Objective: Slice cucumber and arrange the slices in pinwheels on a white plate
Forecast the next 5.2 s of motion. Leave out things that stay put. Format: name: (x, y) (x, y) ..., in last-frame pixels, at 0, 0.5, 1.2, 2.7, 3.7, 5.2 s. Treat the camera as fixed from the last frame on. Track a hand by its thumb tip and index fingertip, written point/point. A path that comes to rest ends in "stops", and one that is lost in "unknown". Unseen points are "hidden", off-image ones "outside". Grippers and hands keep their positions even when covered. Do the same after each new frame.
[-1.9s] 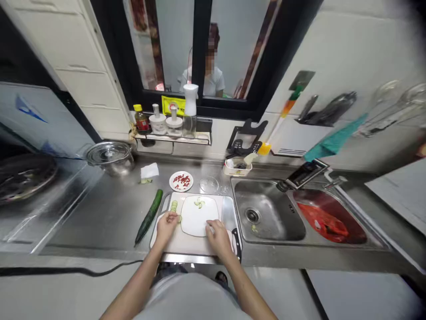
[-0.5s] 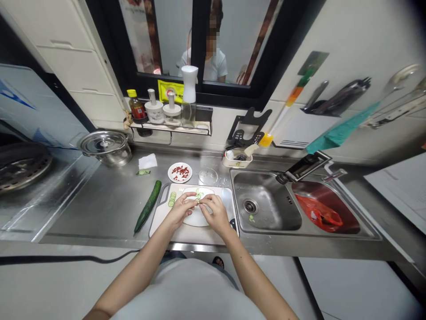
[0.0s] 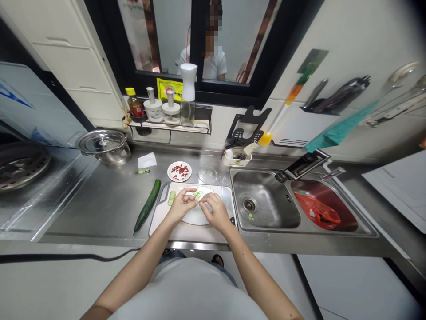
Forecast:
thin cucumber slice: (199, 200) (200, 201) (205, 210) (208, 205) stops
left hand: (200, 201)/(196, 191) (202, 203)/(199, 193) (204, 210)/(205, 204) (203, 207)/(207, 207) stops
right hand: (201, 203)/(198, 204) (204, 204)/(203, 208) (209, 211)/(208, 216) (210, 211)/(208, 208) stops

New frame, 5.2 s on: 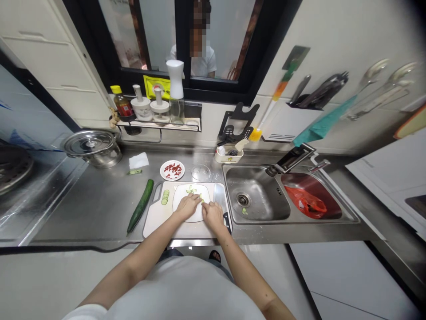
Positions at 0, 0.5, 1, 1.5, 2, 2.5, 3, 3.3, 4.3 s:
thin cucumber slice: (164, 202) (164, 202) (164, 202) (164, 200) (168, 201) (176, 207) (182, 212) (186, 206) (186, 205)
left hand: (197, 203)/(202, 201) (195, 205)/(201, 202) (162, 205)/(163, 201) (165, 202)/(162, 201) (170, 200)/(165, 200) (177, 207)/(173, 205) (184, 214)/(183, 209) (186, 205)/(187, 206) (188, 205)/(185, 196)
right hand: (204, 207)/(203, 205) (204, 208)/(203, 205) (207, 210)/(204, 208) (207, 213)/(203, 212) (209, 212)/(206, 210) (202, 210)/(200, 210) (184, 212)/(182, 213) (189, 205)/(187, 207) (190, 206)/(187, 207)

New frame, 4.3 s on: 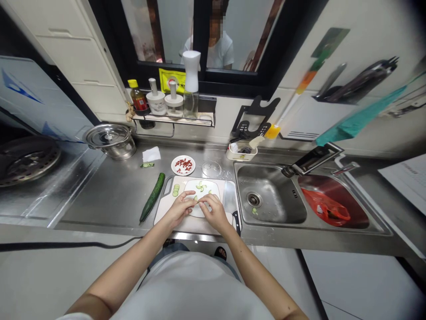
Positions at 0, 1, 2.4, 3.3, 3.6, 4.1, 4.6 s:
thin cucumber slice: (197, 201) (198, 199) (210, 195) stops
left hand: (198, 201)/(196, 192) (200, 200)/(198, 192) (208, 197)/(207, 195) (209, 198)/(213, 196) stops
right hand: (201, 202)/(198, 203) (201, 201)/(200, 204) (215, 194)/(214, 196) (215, 193)/(214, 194) (215, 193)/(214, 194) (214, 193)/(214, 194) (214, 198)/(216, 196)

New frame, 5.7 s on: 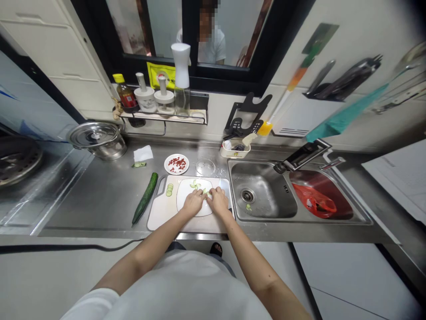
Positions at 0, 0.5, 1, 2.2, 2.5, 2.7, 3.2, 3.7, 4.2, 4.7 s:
thin cucumber slice: (168, 193) (168, 193) (168, 193) (168, 193) (168, 192) (169, 192) (175, 195) (186, 198) (188, 201) (190, 200)
left hand: (203, 198)/(206, 195) (204, 198)/(206, 196) (203, 196)/(206, 195) (165, 197)/(166, 194) (169, 194)/(167, 191) (168, 195)/(167, 192) (176, 194)/(173, 192) (185, 197)/(184, 193) (190, 201)/(187, 195) (190, 195)/(191, 196)
right hand: (208, 195)/(210, 194) (210, 196)/(210, 195) (211, 197)/(211, 195) (210, 206)/(206, 208) (208, 205)/(205, 209) (207, 206)/(204, 208) (204, 204)/(202, 206) (192, 197)/(190, 192) (191, 198)/(190, 202) (194, 196)/(192, 199)

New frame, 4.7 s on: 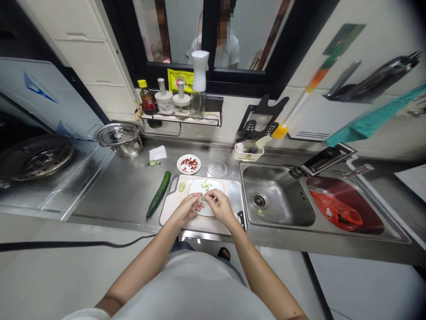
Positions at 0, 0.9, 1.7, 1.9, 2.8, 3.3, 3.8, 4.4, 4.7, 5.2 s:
left hand: (202, 194)/(203, 195) (205, 199)/(203, 191) (207, 200)/(205, 193) (207, 201)/(205, 194) (199, 203)/(204, 200) (201, 203)/(204, 202) stops
right hand: (206, 195)/(204, 199) (207, 198)/(205, 202) (208, 200)/(207, 201) (208, 200)/(207, 202) (208, 205)/(206, 208) stops

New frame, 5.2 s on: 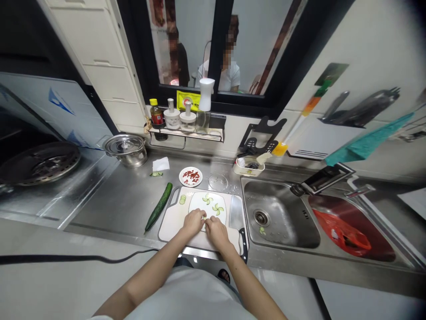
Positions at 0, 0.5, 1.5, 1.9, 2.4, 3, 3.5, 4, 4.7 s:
thin cucumber slice: (182, 201) (182, 201) (182, 200) (188, 201) (200, 203) (202, 204) (203, 206) (203, 204) (203, 199)
left hand: (204, 219)/(205, 216) (202, 215)/(204, 214) (182, 201)/(181, 200) (190, 200)/(186, 199) (199, 204)/(197, 201) (203, 207)/(200, 203) (201, 203)/(203, 205) (203, 205)/(202, 197) (205, 203)/(202, 193)
right hand: (208, 223)/(206, 224) (209, 221)/(206, 220) (216, 220)/(212, 221) (215, 219)/(211, 219) (208, 204)/(204, 201) (205, 204)/(202, 207) (206, 202)/(204, 204) stops

